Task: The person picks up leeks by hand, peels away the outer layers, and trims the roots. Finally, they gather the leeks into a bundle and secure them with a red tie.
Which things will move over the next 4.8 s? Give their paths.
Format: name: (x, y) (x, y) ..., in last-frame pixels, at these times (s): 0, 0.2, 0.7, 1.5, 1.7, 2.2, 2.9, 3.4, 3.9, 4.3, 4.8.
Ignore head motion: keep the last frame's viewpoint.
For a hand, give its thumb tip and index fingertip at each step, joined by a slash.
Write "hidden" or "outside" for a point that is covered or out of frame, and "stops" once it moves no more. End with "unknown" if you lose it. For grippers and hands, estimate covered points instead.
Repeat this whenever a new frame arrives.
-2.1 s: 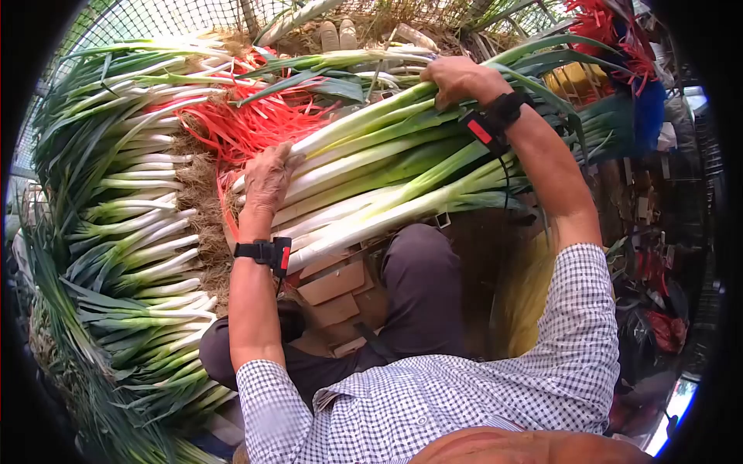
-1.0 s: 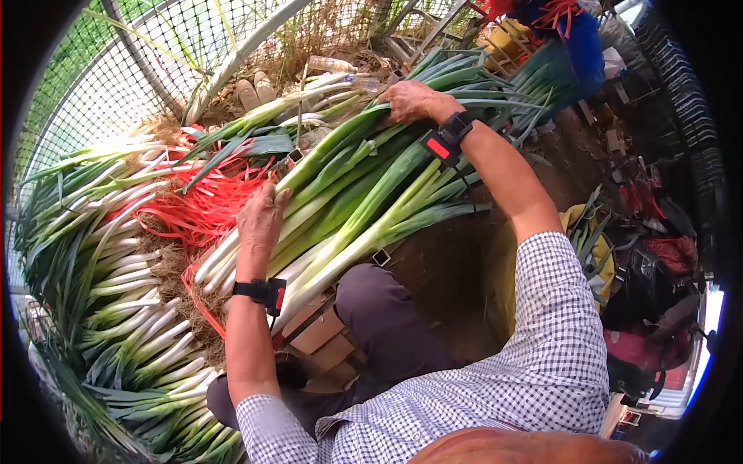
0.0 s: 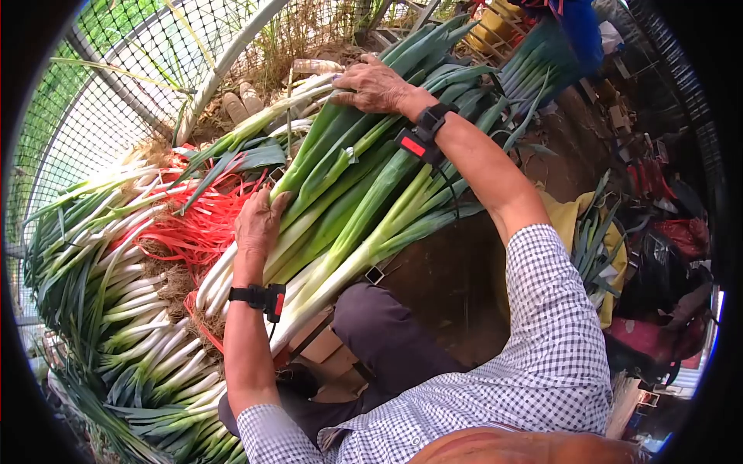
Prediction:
long leek with green leaves: (311, 151) (314, 152) (311, 165) (303, 173) (298, 176) (298, 175) (292, 191) (283, 193) (287, 184) (296, 175) (305, 171)
left hand: (285, 194)/(269, 200) (287, 199)/(269, 203) (284, 195)/(268, 207) (284, 207)/(261, 191) (275, 216)/(250, 201) (225, 276)/(220, 272) (211, 291)/(209, 280) (208, 293)/(206, 282) (213, 293)/(209, 275) (216, 301)/(207, 276) (218, 303)/(205, 274)
right hand: (334, 100)/(331, 83) (347, 93)/(351, 97) (360, 95)/(363, 95) (328, 128)/(328, 123) (325, 127)/(324, 121) (323, 132)/(324, 123) (254, 232)/(245, 227) (255, 250)/(237, 227) (252, 239)/(243, 224) (254, 242)/(251, 227) (306, 153)/(314, 151)

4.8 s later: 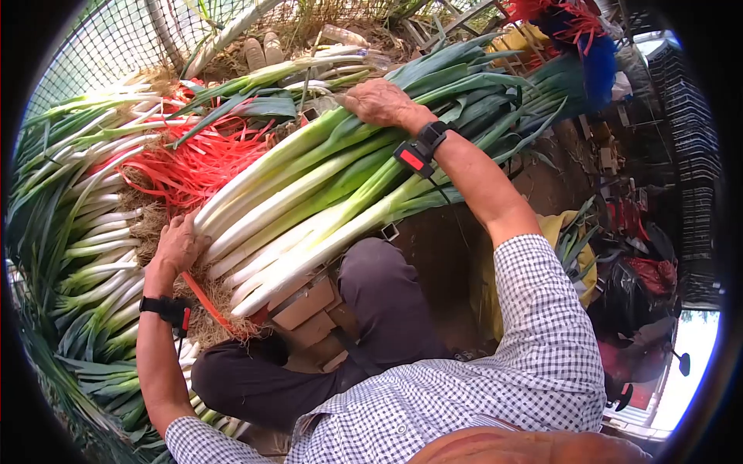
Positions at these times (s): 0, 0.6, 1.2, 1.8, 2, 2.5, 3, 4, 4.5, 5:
long leek with green leaves: (325, 125) (294, 133) (285, 122) stops
single leek with hairy roots: hidden hidden hidden (203, 423) (203, 423) (198, 424) (211, 460) (128, 442) (106, 369) (180, 308)
left hand: (206, 242)/(198, 208) (207, 242)/(190, 217) (223, 419)/(207, 415) (290, 410)/(283, 408) (262, 401)/(265, 398) (226, 378)/(226, 368) (230, 432)/(221, 420) outside outside unknown
right hand: (346, 102)/(350, 104) (289, 147)/(299, 135) (256, 213)/(263, 197) (234, 396)/(221, 390) (235, 352)/(235, 342) (249, 348)/(246, 342) (243, 433)/(218, 428) outside/(162, 459) unknown

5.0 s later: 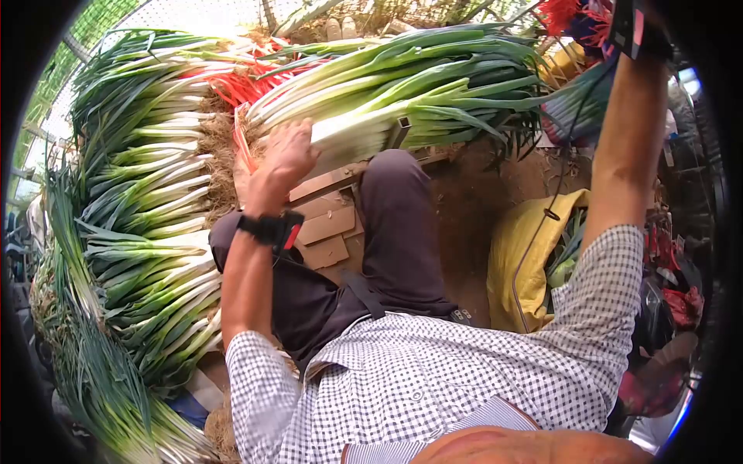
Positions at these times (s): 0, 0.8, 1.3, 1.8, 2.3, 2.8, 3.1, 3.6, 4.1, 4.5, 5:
single leek with hairy roots: (250, 91) (349, 97) (370, 95) (388, 91) (380, 81) (389, 90) (388, 90) (384, 89) (356, 91) (357, 90) (347, 96)

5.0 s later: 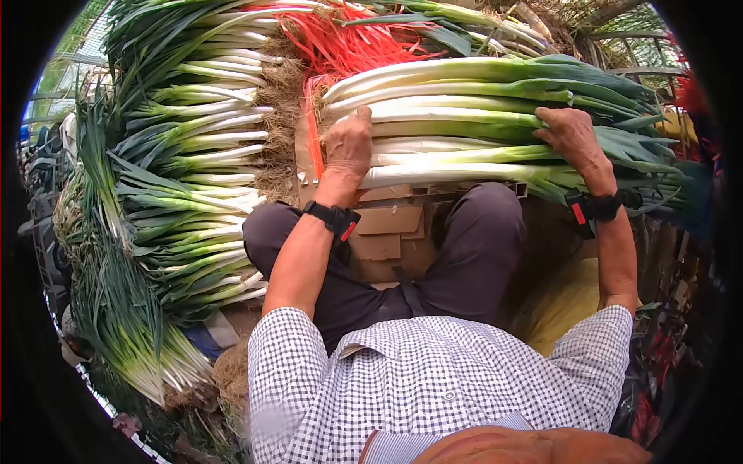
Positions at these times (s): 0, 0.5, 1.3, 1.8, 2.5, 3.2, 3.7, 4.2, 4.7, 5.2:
single leek with hairy roots: (464, 116) (474, 117) (484, 114) (459, 101) hidden hidden hidden hidden hidden hidden
pair of leeks: hidden hidden hidden hidden (207, 308) (207, 308) (203, 313) (189, 355) (212, 371) (162, 335)
left hand: (361, 125)/(362, 122) (368, 124)/(348, 116) (312, 130)/(306, 128) (231, 297)/(231, 298) (290, 309)/(294, 308) (263, 278)/(262, 276) (244, 292)/(250, 283) (183, 333)/(184, 329) (215, 323)/(215, 307) (179, 325)/(151, 339)
right hand: (539, 130)/(544, 121) (519, 130)/(528, 117) (523, 127)/(533, 116) (526, 119)/(529, 104) (534, 89)/(531, 68) (410, 169)/(409, 152) (416, 196)/(412, 177) (287, 282)/(273, 271) (213, 349)/(203, 339) (126, 398)/(108, 413)

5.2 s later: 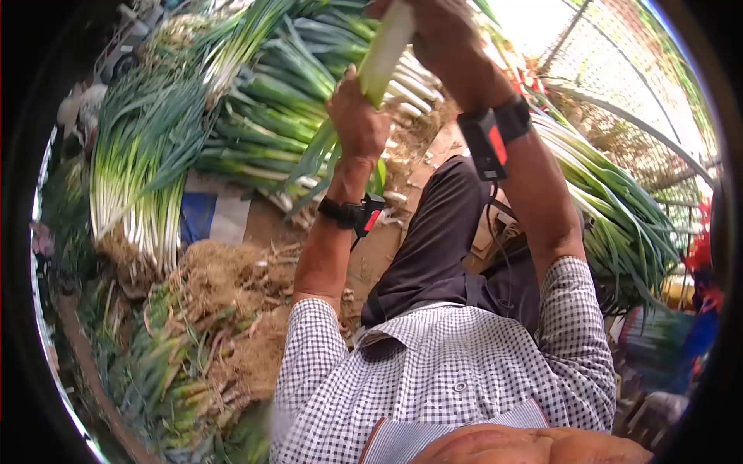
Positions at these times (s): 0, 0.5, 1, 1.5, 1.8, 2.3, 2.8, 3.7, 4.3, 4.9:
pair of leeks: (374, 79) outside (460, 112) (475, 146) (477, 137) (497, 151) (696, 268) (626, 159) (615, 164) (612, 161)
left hand: (396, 93)/(356, 70) outside (470, 83)/(483, 68) (488, 118)/(497, 94) (503, 133)/(503, 106) (547, 143)/(531, 102) (648, 163)/(640, 124) (551, 166)/(548, 152) (550, 168)/(546, 162) (550, 129)/(537, 112)
right hand: (398, 15)/outside outside (498, 117)/(471, 121) (501, 156)/(479, 158) (498, 168)/(478, 170) (499, 175)/(513, 157) (687, 231)/(693, 218) (645, 203)/(644, 185) (626, 201)/(624, 183) (625, 188)/(622, 173)

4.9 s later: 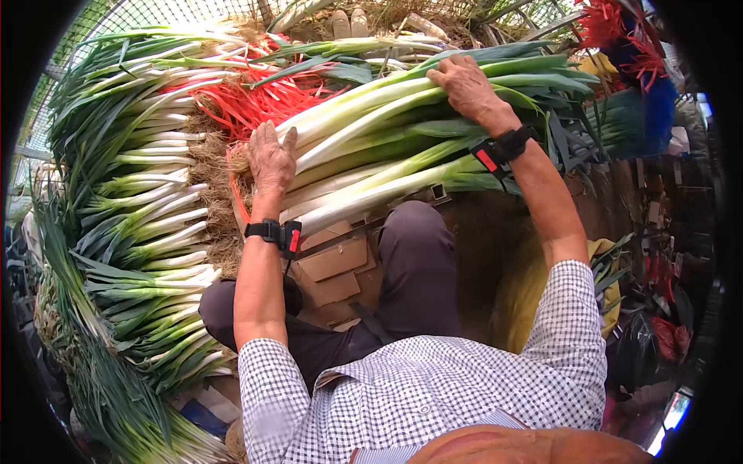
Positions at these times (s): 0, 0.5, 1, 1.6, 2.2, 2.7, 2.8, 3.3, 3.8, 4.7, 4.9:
pair of leeks: (401, 93) (375, 111) (377, 110) (388, 105) (391, 100) (394, 109) (392, 106) (397, 111) (415, 105) (411, 105) (400, 102)
outer green leek leaf: hidden hidden hidden hidden hidden hidden hidden hidden (494, 94) (515, 137) (436, 144)
left hand: (294, 132)/(268, 122) (313, 138)/(295, 121) (289, 149)/(283, 134) (291, 143)/(282, 131) (291, 141)/(267, 129) (300, 124)/(293, 136) (297, 119)/(291, 135) (297, 129)/(294, 133) (294, 121)/(291, 132) stops
right hand: (451, 88)/(432, 74) (432, 99)/(424, 79) (408, 94)/(405, 84) (439, 101)/(438, 89) (404, 86)/(408, 64) (404, 98)/(410, 74) (403, 93)/(408, 72) (410, 95)/(418, 76) (463, 93)/(473, 81) (546, 163)/(545, 160) (418, 201)/(428, 200)

